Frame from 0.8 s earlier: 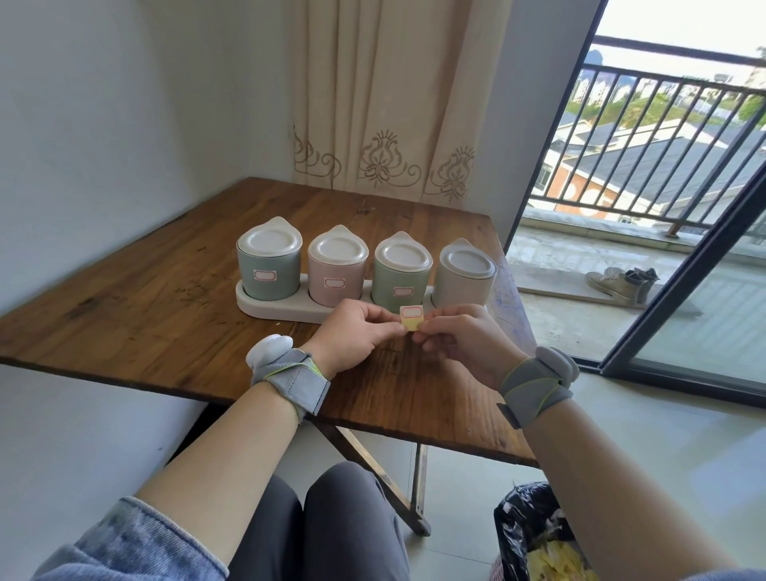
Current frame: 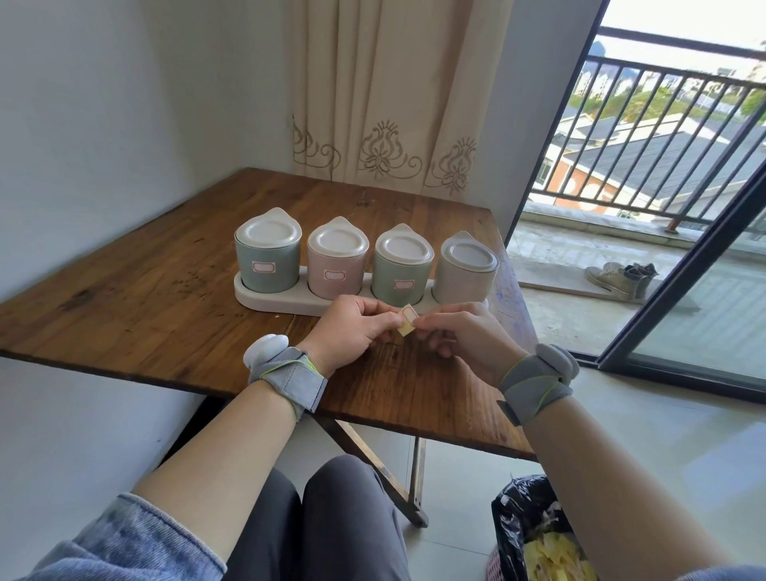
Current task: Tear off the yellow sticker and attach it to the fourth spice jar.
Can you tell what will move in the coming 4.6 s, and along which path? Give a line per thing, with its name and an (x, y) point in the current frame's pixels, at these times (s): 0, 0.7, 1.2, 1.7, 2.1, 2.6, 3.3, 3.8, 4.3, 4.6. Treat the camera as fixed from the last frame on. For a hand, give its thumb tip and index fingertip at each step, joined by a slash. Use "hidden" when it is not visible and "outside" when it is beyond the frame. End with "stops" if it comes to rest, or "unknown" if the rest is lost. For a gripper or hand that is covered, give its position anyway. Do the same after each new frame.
white sticker label with red border: (409, 314) (404, 318) hidden hidden hidden (434, 316) (460, 306) (474, 291) stops
yellow sticker backing paper: (406, 326) (403, 330) (404, 334) (404, 334) (405, 332) (406, 341) hidden hidden (416, 339) (416, 339)
left hand: (402, 314)/(406, 318) (400, 317)/(404, 325) (399, 323)/(404, 328) (400, 323)/(407, 329) (400, 323)/(406, 329) (401, 336)/(398, 330) (453, 298)/(451, 297) (466, 278)/(464, 279) (459, 283)/(475, 256) (463, 286)/(473, 256)
right hand: (410, 319)/(412, 333) (409, 315)/(405, 320) (410, 314)/(412, 329) (410, 313)/(415, 331) (414, 314)/(414, 329) (443, 315)/(441, 328) (467, 310)/(465, 314) (479, 292)/(476, 295) stops

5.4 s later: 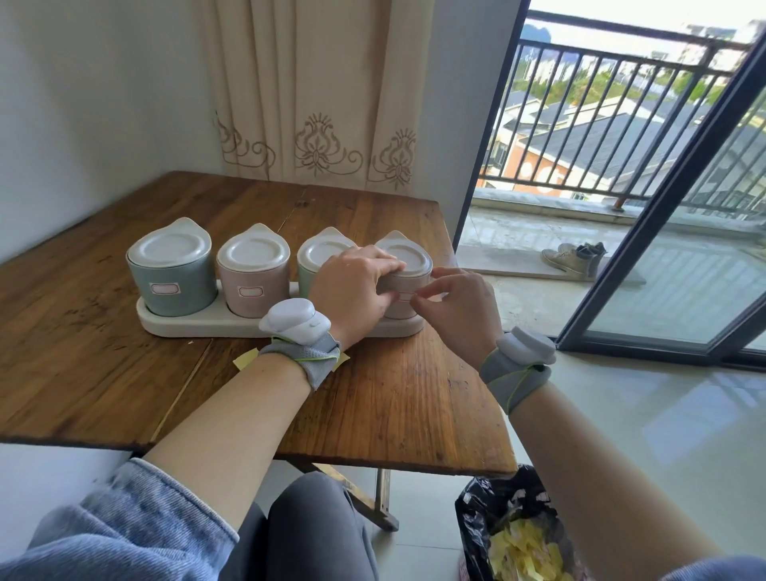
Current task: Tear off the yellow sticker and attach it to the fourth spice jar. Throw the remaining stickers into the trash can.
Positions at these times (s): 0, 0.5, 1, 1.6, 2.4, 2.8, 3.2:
yellow sticker backing paper: (342, 357) (342, 357) (342, 357) (342, 357) (322, 362) (317, 361) (335, 361)
yellow sticker backing paper: (247, 358) (247, 358) (247, 358) (248, 358) (249, 358) (265, 359) (306, 355)
left hand: (396, 287)/(402, 257) (393, 285)/(401, 255) (404, 290)/(403, 261) (387, 277)/(403, 252) (265, 361)/(240, 343) (266, 362)/(255, 358) (306, 356)/(303, 355)
right hand: (415, 292)/(409, 293) (409, 285)/(418, 289) (410, 289)/(424, 289) (417, 287)/(421, 295) (319, 360)/(348, 363) (326, 358)/(340, 362) (345, 357)/(348, 366)

